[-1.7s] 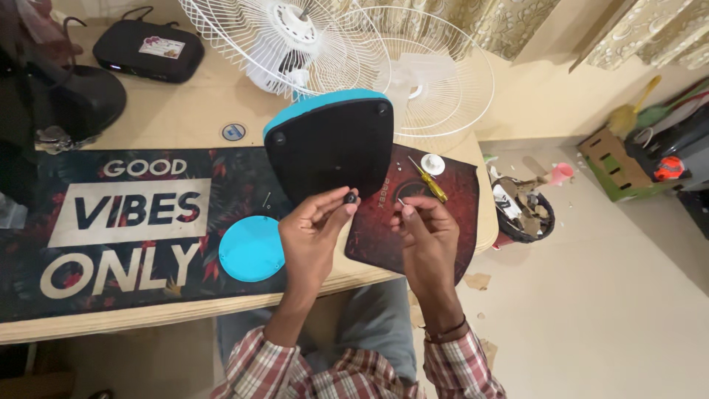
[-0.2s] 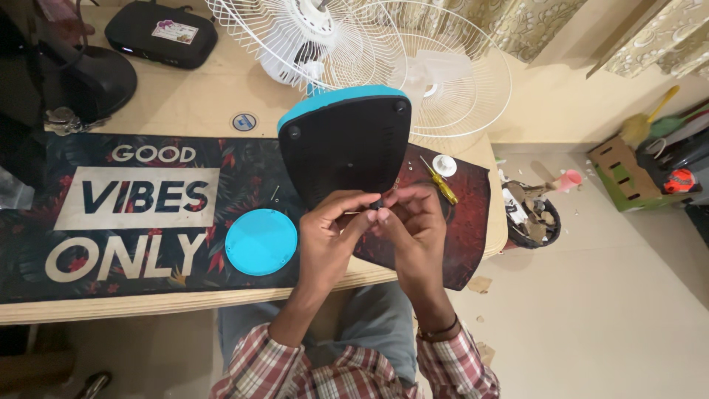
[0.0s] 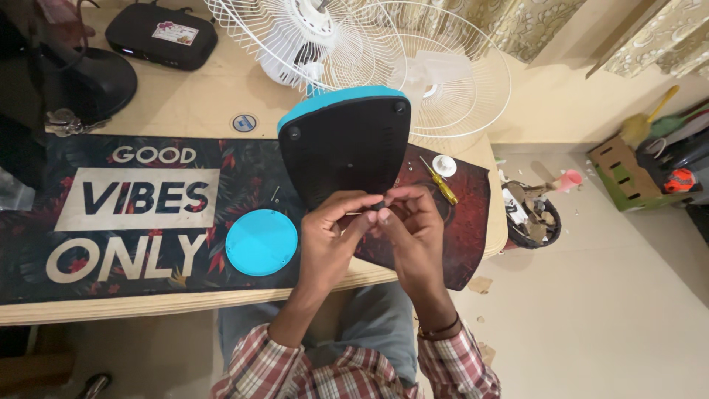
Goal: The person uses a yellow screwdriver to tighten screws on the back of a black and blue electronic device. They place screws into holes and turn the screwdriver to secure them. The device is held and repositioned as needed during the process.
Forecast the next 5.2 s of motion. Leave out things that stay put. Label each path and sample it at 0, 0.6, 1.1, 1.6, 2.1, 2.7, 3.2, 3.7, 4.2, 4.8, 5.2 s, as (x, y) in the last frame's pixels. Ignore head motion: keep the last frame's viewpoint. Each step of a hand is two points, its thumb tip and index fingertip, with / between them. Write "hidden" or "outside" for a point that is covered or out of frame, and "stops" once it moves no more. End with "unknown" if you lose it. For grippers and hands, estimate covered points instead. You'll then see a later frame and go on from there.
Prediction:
small black rubber foot: (377, 206) (367, 210) (386, 213) (368, 228) (368, 232) (376, 232) (378, 232) (374, 222) (375, 219) (377, 207) (382, 206)
small silver screw: hidden (365, 207) hidden hidden hidden hidden hidden hidden (372, 216) (374, 205) (380, 203)
left hand: (375, 215)/(379, 198) (355, 208)/(360, 197) (376, 207)/(381, 203) (362, 223)/(365, 227) (363, 228)/(366, 230) (369, 227)/(369, 231) (370, 225)/(371, 233) (369, 216)/(366, 220) (344, 217)/(346, 213) (248, 180)/(233, 165) (313, 180)/(290, 147)
right hand: (382, 211)/(390, 195) (373, 215)/(372, 206) (390, 216)/(389, 208) (377, 226)/(370, 219) (376, 231)/(372, 218) (378, 238)/(376, 224) (378, 239)/(377, 220) (379, 228)/(378, 214) (381, 223)/(381, 212) (386, 211)/(384, 210) (390, 209)/(390, 207)

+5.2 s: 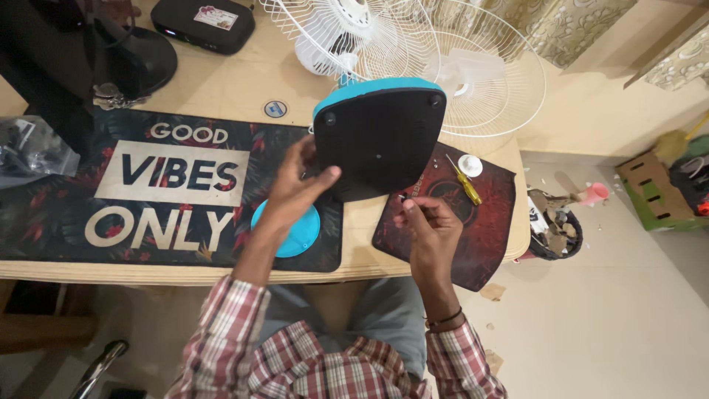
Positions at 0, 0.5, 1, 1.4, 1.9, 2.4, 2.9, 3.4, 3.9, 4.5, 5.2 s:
table fan with black and blue base: (377, 131) (375, 131) (374, 109) (393, 77) (405, 59) (404, 51) (405, 52) (400, 48) (400, 46) (392, 39) (391, 70)
small black rubber foot: (403, 199) (420, 203) (432, 202) (420, 192) (376, 163) (358, 150) (356, 150) (352, 146) (354, 147) (348, 139) (347, 164)
small silver screw: (401, 196) (416, 200) (430, 200) (417, 189) (371, 164) (356, 153) hidden hidden hidden (348, 139) (347, 164)
left hand: (337, 168)/(316, 134) (353, 158)/(346, 140) (347, 131)/(341, 116) (357, 86)/(353, 78) (369, 71)/(366, 68) (368, 62)/(365, 60) (369, 62)/(366, 64) (363, 59)/(363, 67) (361, 56)/(360, 60) (354, 43)/(346, 47) (350, 75)/(344, 70)
right hand: (411, 203)/(411, 201) (427, 206)/(426, 205) (439, 208)/(440, 206) (424, 199)/(426, 195) (378, 173)/(382, 164) (364, 161)/(368, 153) (363, 164)/(362, 155) (358, 162)/(355, 153) (361, 161)/(361, 147) (450, 182)/(452, 169) (475, 208)/(483, 206)

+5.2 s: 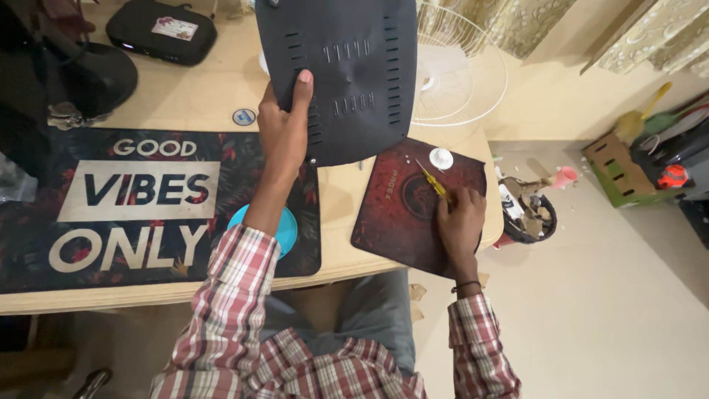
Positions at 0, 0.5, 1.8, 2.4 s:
yellow screwdriver: (434, 183) (455, 183) (335, 179) (335, 178)
left hand: (305, 74)/(301, 70) (316, 76)/(315, 74) stops
right hand: (444, 197)/(451, 195) (464, 195)/(468, 185) (354, 196)/(359, 181) (353, 195)/(357, 178)

